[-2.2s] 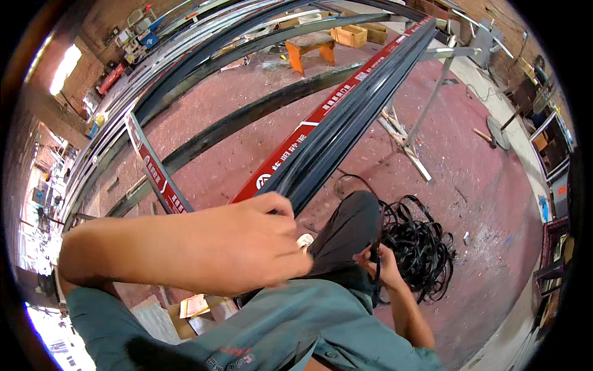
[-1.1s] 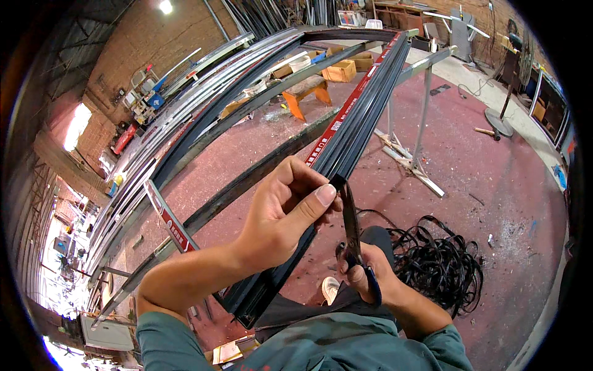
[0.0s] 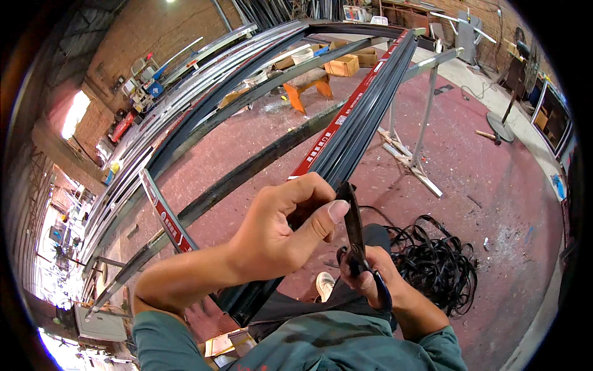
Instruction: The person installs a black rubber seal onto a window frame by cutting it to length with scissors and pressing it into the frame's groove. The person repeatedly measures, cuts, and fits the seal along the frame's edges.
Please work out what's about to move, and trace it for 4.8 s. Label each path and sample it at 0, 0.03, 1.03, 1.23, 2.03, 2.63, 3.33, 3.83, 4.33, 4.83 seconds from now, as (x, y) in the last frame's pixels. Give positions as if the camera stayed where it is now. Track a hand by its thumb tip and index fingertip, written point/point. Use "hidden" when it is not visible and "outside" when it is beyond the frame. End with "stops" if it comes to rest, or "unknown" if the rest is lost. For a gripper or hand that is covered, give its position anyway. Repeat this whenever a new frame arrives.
black-handled scissors: (356, 243) (356, 243) (359, 247) (358, 248) (359, 249) (361, 250) (362, 253) (361, 254) (361, 254) (367, 251)
right hand: (360, 280)/(348, 275) (360, 281)/(349, 275) (361, 277)/(359, 278) (357, 283)/(354, 276) (354, 282)/(353, 278) (358, 284)/(358, 277) (361, 283)/(361, 286) (356, 287)/(355, 284) (364, 283)/(356, 286) (368, 280)/(353, 279)

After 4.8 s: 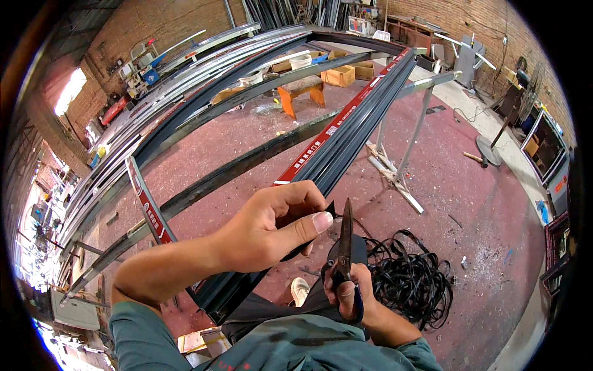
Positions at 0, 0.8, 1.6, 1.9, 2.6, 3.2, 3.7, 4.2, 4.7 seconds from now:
black-handled scissors: (344, 260) (335, 192) (234, 123) stops
cut length of black rubber seal: (330, 210) (347, 247) (286, 277) (271, 289) (274, 291) (265, 299) (250, 298) (251, 301) (256, 296)
left hand: (330, 222)/(322, 223) (334, 206)/(332, 214) (238, 122)/(242, 130) (238, 124)/(244, 122) (236, 127)/(243, 132) stops
right hand: (343, 288)/(329, 286) (321, 224)/(329, 218) (280, 283)/(257, 287) (253, 300)/(239, 285) (262, 285)/(250, 285) (247, 297)/(237, 287) (233, 298)/(214, 269) (233, 307)/(217, 262) (239, 301)/(219, 261)

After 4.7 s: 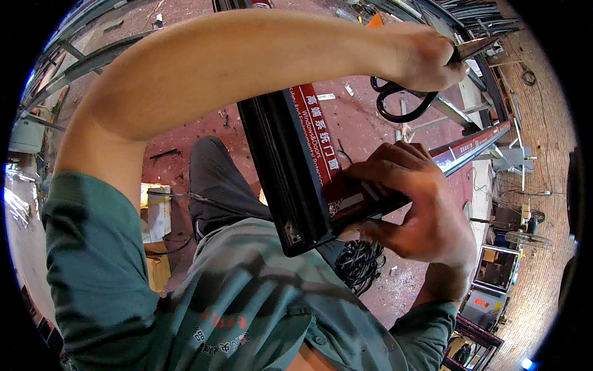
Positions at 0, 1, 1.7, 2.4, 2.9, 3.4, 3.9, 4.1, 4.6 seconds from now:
black-handled scissors: (448, 58) (439, 52) (425, 51) (418, 56) (421, 55) (418, 52) (443, 50) (454, 47) (482, 121)
window frame with red tape: (447, 158) (447, 158) (447, 158) (447, 158) (447, 158) (458, 173) (459, 176) (457, 182) (453, 172)
cut length of black rubber seal: (347, 230) (369, 217) (384, 200) (398, 181) (422, 167) (426, 161) hidden hidden hidden
left hand: (463, 72)/(440, 65) (457, 70)/(431, 59) (450, 62)/(415, 58) (441, 69)/(405, 62) (443, 68)/(404, 64) (440, 70)/(402, 65) (465, 54)/(445, 48) (481, 40)/(463, 40) (353, 15)/(363, 12)
right hand: (352, 239)/(355, 172) (381, 224)/(378, 165) (402, 205)/(407, 152) (421, 180)/(429, 143) (438, 172)/(445, 135) (475, 146)/(469, 132) (429, 97)/(426, 77) (427, 81)/(424, 59) (460, 106)/(475, 122)

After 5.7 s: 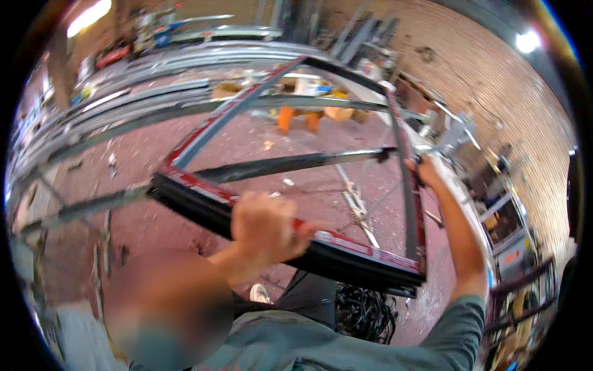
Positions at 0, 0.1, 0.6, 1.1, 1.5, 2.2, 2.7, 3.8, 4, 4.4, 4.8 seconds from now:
black-handled scissors: (418, 171) (435, 172) (406, 211) (396, 210) (403, 201) (431, 193) (462, 276) (364, 338) (363, 329) (354, 324) (343, 318)
window frame with red tape: (320, 249) (256, 226) (292, 226) (276, 223) (274, 222) (320, 238) stops
long black rubber seal strip: (365, 313) (365, 313) (365, 313) (365, 313) (365, 313) (262, 310) (314, 311) (299, 320) (290, 311) (360, 332) (228, 270)
left hand: (323, 224)/(287, 222) (344, 239)/(305, 233) (199, 220)/(180, 197) (170, 201)/(165, 190) (143, 206)/(141, 204) (237, 315)/(232, 309) (280, 306)/(280, 299) (255, 292)/(255, 287) (235, 278)/(235, 273) (199, 266)/(198, 255) (227, 275)/(224, 267)
right hand: (408, 161)/(418, 163) (412, 165)/(423, 165) (385, 205)/(397, 213) (379, 214)/(386, 222) (391, 220)/(390, 220) (421, 199)/(408, 209) (439, 289)/(440, 288) (350, 340)/(357, 338) (352, 332)/(360, 329) (373, 299)/(378, 294) (350, 268)/(356, 264)

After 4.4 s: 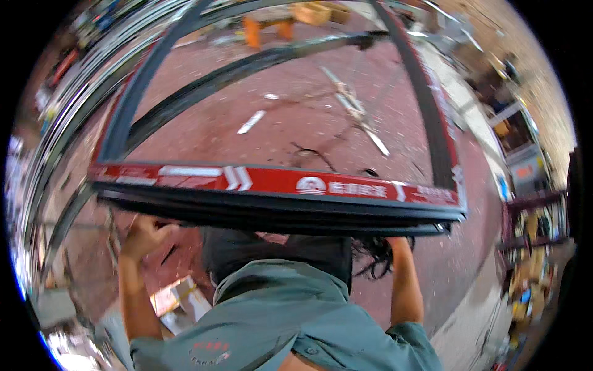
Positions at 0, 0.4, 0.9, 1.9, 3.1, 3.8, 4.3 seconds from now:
black-handled scissors: (363, 254) (348, 250) (329, 243) (342, 254) (328, 269) stops
long black rubber seal strip: (375, 255) (188, 238) (272, 243) (284, 244) (281, 246) stops
left hand: (173, 229)/(172, 217) (181, 242)/(177, 232) (267, 254)/(265, 252) (282, 252)/(282, 250) (285, 254)/(285, 255) stops
right hand: (385, 216)/(390, 208) (353, 181)/(359, 175) (319, 245)/(323, 247) (326, 272)/(338, 267) (328, 283)/(341, 280) (323, 285)/(333, 283) (323, 289)/(335, 286)

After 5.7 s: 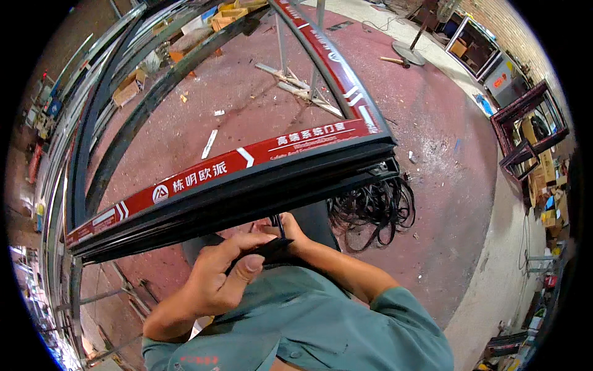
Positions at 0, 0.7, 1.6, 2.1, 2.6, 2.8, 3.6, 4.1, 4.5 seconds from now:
black-handled scissors: (279, 225) (289, 243) (271, 243) (257, 241) (252, 238) (254, 235) stops
window frame with red tape: (222, 190) (222, 190) (222, 190) (222, 190) (222, 190) (222, 190) (265, 157) (267, 158) (251, 164)
long black rubber seal strip: (273, 247) (288, 223) (304, 162) (318, 154) (317, 152) (307, 156) (299, 164) (313, 156) (286, 169)
left hand: (258, 260)/(264, 243) (277, 239)/(276, 226) (312, 169)/(314, 152) (330, 153)/(322, 137) (352, 147)/(314, 125) (342, 149)/(308, 129) (316, 170)/(277, 146) (317, 162)/(279, 147) (288, 178)/(264, 148)
right hand: (261, 221)/(257, 215) (264, 240)/(265, 241) (253, 255)/(264, 254) (239, 257)/(253, 257) (240, 258)/(257, 257) (242, 257)/(257, 257) (239, 246)/(253, 253) (232, 249)/(250, 254) (237, 245)/(250, 251)

